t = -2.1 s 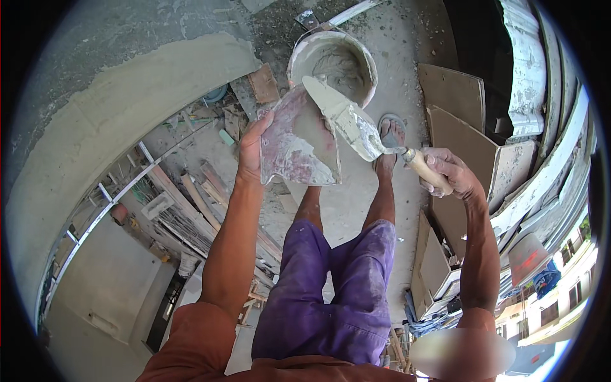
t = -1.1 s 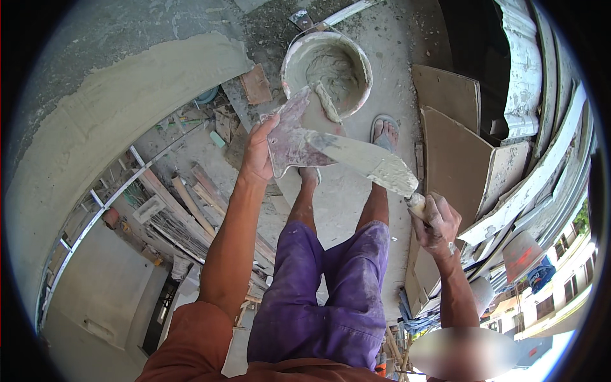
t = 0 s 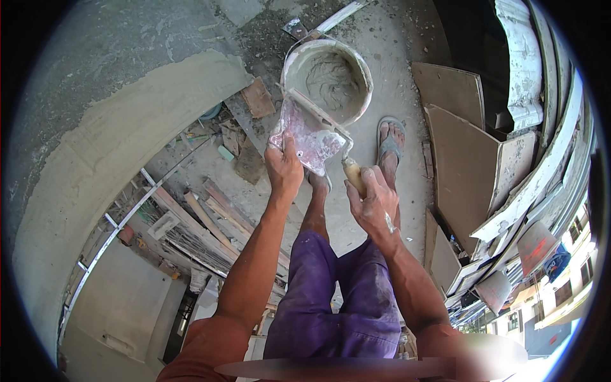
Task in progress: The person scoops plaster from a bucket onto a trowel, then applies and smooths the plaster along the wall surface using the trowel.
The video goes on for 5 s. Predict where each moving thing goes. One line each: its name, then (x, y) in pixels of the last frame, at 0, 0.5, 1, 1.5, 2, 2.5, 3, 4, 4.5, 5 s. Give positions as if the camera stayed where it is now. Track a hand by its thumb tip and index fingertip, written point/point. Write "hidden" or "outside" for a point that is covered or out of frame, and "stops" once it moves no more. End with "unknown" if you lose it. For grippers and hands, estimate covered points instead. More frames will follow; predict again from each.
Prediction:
pink plastic scraper: (305, 137) (285, 146) (273, 177) (235, 207) (387, 246) hidden hidden (571, 117) stops
pointed trowel with wooden handle: (330, 124) (334, 97) (356, 142) (395, 248) (523, 247) (564, 242) stops
grey plaster bucket: (327, 82) (327, 82) (337, 92) (435, 290) (555, 310) (574, 221) (572, 207) stops
left hand: (287, 134)/(291, 131) (263, 151)/(272, 143) (254, 191)/(258, 178) (219, 220)/(220, 197) (350, 262)/(339, 218) unknown
right hand: (355, 180)/(365, 172) (352, 119)/(361, 101) (303, 69)/(307, 54) (434, 232)/(438, 222) (564, 304)/(562, 300) (586, 238)/(586, 233) (529, 258)/(535, 253) (406, 293)/(406, 288) (394, 314)/(392, 310) (437, 313)/(441, 315)

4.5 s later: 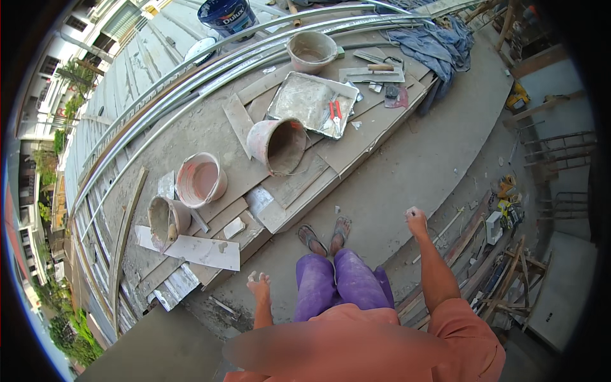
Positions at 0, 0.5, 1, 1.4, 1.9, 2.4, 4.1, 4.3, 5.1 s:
long rectangular steel finishing trowel: (372, 74) (372, 74) (366, 71) (394, 83) (231, 234) (227, 261) (177, 196) (164, 193) (177, 217)
left hand: (261, 273)/(253, 270) (273, 272)/(270, 271) (325, 255)/(322, 258) (319, 237)/(317, 235) (239, 239)/(250, 231) (231, 270)/(240, 259) (189, 210)/(192, 203) (180, 204)/(173, 198) (194, 225)/(182, 217)
right hand: (404, 212)/(402, 213) (403, 114)/(405, 102) (387, 71)/(382, 66) (421, 83)/(413, 86) (260, 237)/(252, 249) (210, 177)/(212, 175) (157, 163)/(165, 169) (149, 184)/(158, 186) (178, 176)/(183, 182)

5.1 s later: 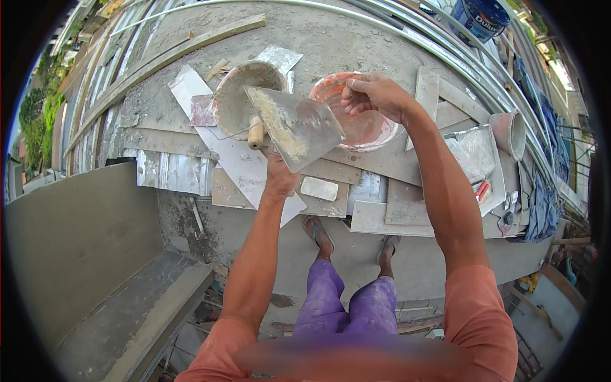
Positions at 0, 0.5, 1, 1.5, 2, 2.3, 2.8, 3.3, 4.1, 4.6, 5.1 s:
long rectangular steel finishing trowel: (296, 124) (295, 109) (291, 107) (224, 269) (140, 271) (93, 254) (117, 203) (148, 211) (165, 222) (163, 220) (156, 224)
left hand: (306, 155)/(298, 128) (316, 139)/(301, 113) (329, 138)/(309, 111) (264, 280)/(265, 263) (180, 323)/(171, 287) (166, 295)/(156, 282) (227, 301)/(233, 303) (193, 307)/(202, 307) (173, 250)/(169, 248) (172, 254)/(168, 251) (174, 257)/(169, 256)
right hand: (349, 81)/(343, 93) (393, 72)/(379, 72) (489, 182)/(511, 154) (318, 307)/(272, 295) (210, 292)/(181, 274) (120, 278)/(109, 254) (120, 212)/(132, 211) (159, 225)/(155, 218) (174, 223)/(171, 220) (173, 221)/(170, 219) (168, 224)/(164, 222)

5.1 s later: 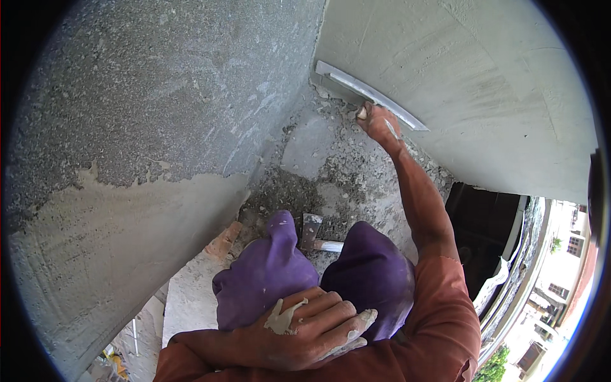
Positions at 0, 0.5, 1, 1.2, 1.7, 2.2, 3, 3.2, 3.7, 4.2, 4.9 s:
long rectangular steel finishing trowel: (374, 95) (399, 66) (449, 23) (488, 10) (388, 109) (365, 111) (376, 88) (383, 79) (418, 44) (474, 2) (406, 103)
left hand: (356, 337)/(368, 317) (354, 346)/(365, 326) (353, 327)/(365, 299) (351, 321)/(357, 294) (330, 329)/(338, 303) (341, 324)/(351, 296) (330, 330)/(348, 304) (325, 332)/(342, 304) (330, 331)/(344, 302) (331, 334)/(344, 306) (328, 336)/(347, 314)
right hand: (359, 121)/(366, 111) (381, 98)/(390, 89) (426, 57)/(436, 54) (458, 35)/(464, 36) (373, 130)/(378, 124) (350, 131)/(356, 125) (360, 111)/(365, 105) (367, 105)/(372, 99) (396, 77)/(405, 71) (454, 40)/(461, 35) (386, 121)/(393, 115)

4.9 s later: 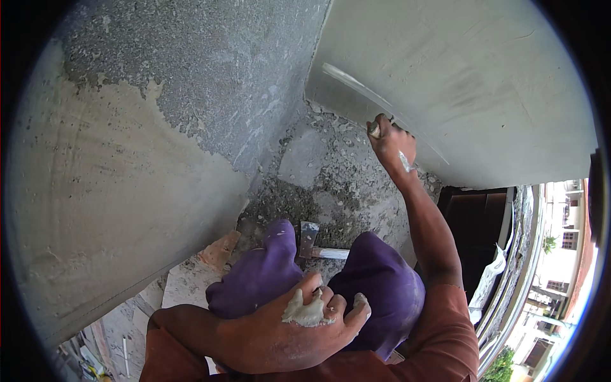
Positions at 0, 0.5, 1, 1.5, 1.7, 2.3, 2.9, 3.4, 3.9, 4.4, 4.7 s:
long rectangular steel finishing trowel: (390, 110) (350, 123) (356, 107) (349, 120) (347, 121) (354, 111) (367, 95) (381, 79) (395, 64) (421, 32) outside
left hand: (339, 327)/(356, 301) (343, 326)/(349, 295) (349, 326)/(349, 297) (350, 311)/(349, 285) (347, 317)/(347, 288) (338, 321)/(341, 295) (350, 317)/(340, 286) (389, 108)/(373, 109) (397, 66)/(377, 64) (434, 30)/(408, 32) outside
right hand: (373, 128)/(379, 122) (340, 142)/(344, 136) (346, 130)/(349, 123) (343, 139)/(347, 133) (336, 141)/(340, 135) (341, 131)/(346, 126) (353, 117)/(358, 110) (364, 108)/(368, 102) (380, 91)/(385, 93) (416, 69)/(417, 73) (451, 35)/(450, 44)

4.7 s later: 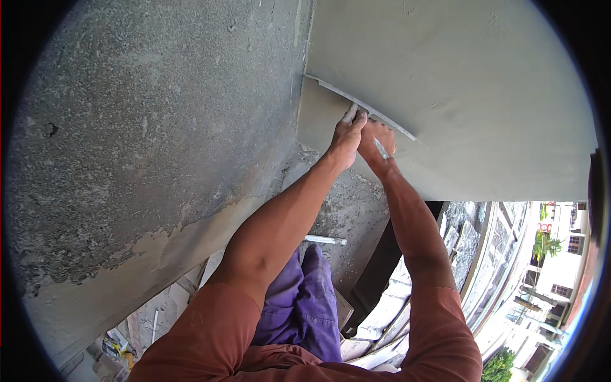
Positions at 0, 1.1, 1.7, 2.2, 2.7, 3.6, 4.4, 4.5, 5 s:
long rectangular steel finishing trowel: (364, 105) outside hidden hidden (470, 69) (360, 184) (369, 168) (373, 165) (361, 173)
left hand: (366, 113)/(358, 104) outside unknown
right hand: (360, 132)/(363, 133) (462, 24)/(458, 32) unknown

